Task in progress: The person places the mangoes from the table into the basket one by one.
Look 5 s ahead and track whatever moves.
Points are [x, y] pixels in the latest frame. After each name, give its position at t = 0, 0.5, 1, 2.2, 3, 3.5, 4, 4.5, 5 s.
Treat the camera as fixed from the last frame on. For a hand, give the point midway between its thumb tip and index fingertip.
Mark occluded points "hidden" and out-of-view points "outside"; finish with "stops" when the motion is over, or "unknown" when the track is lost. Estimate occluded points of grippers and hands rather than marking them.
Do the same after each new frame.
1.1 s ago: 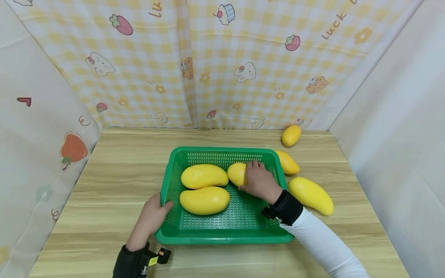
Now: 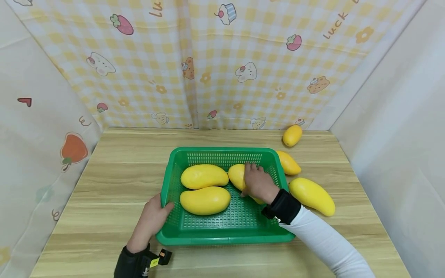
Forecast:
small orange-yellow mango: [287, 164] [287, 164] [287, 164] [287, 164] [286, 161] [286, 162] [286, 161] [289, 157] [291, 151]
right hand: [241, 180] [245, 176] [254, 158] [289, 145] [282, 157] [283, 158] [284, 158] [287, 155] [289, 149]

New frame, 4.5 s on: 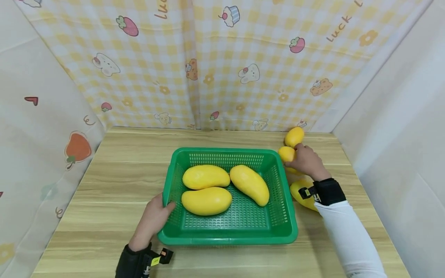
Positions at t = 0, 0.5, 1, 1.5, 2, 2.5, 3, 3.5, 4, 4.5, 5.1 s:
small orange-yellow mango: [291, 158] [293, 153] [276, 158] [259, 169] [249, 183] [245, 190] [243, 198] [240, 200] stops
right hand: [289, 156] [291, 151] [273, 156] [255, 168] [246, 182] [242, 189] [239, 195] [237, 200] [234, 203] stops

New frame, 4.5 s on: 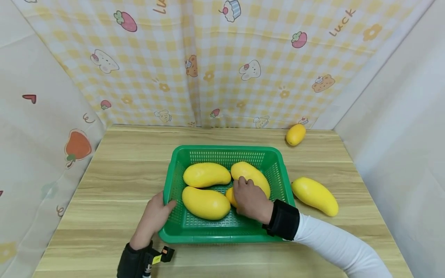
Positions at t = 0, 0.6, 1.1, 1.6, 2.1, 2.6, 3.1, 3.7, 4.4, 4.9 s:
large yellow mango: [316, 195] [316, 195] [316, 195] [316, 195] [316, 195] [316, 195] [314, 195] [314, 196] [314, 197] [315, 183]
right hand: [236, 201] [235, 202] [243, 195] [261, 176] [290, 169] [314, 185] [317, 192] [312, 196] [313, 195] [316, 182]

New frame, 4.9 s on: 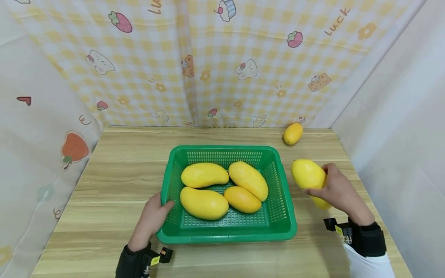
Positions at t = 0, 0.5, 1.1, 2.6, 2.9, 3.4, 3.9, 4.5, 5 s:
large yellow mango: [312, 181] [299, 179] [270, 188] [248, 213] stops
right hand: [313, 181] [298, 179] [270, 191] [249, 217] [249, 214] [249, 217] [252, 208] [270, 169] [286, 144]

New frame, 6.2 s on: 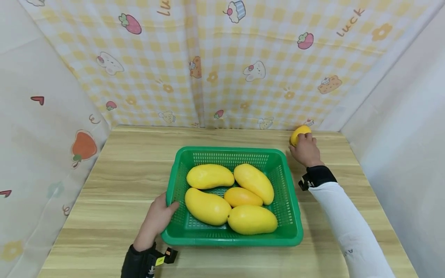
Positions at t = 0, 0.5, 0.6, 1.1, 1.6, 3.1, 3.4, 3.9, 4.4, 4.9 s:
small orange-yellow mango: [300, 136] [301, 134] [301, 134] [302, 135] [303, 138] [307, 148] [306, 149] [302, 135] [273, 140] [238, 163]
right hand: [294, 141] [294, 136] [295, 135] [296, 136] [297, 140] [307, 147] [305, 147] [300, 135] [274, 142] [241, 172]

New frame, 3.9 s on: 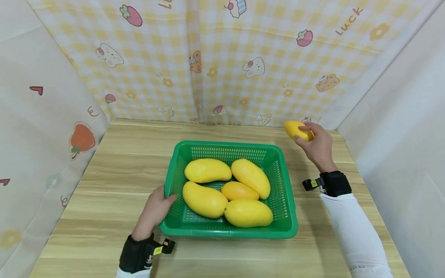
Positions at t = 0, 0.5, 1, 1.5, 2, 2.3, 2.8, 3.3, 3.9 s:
small orange-yellow mango: [299, 131] [271, 133] [237, 155] [212, 187] [199, 210] [196, 214] stops
right hand: [298, 132] [271, 138] [238, 166] [213, 199] [198, 221] [193, 225] [189, 228] [192, 224] [190, 228]

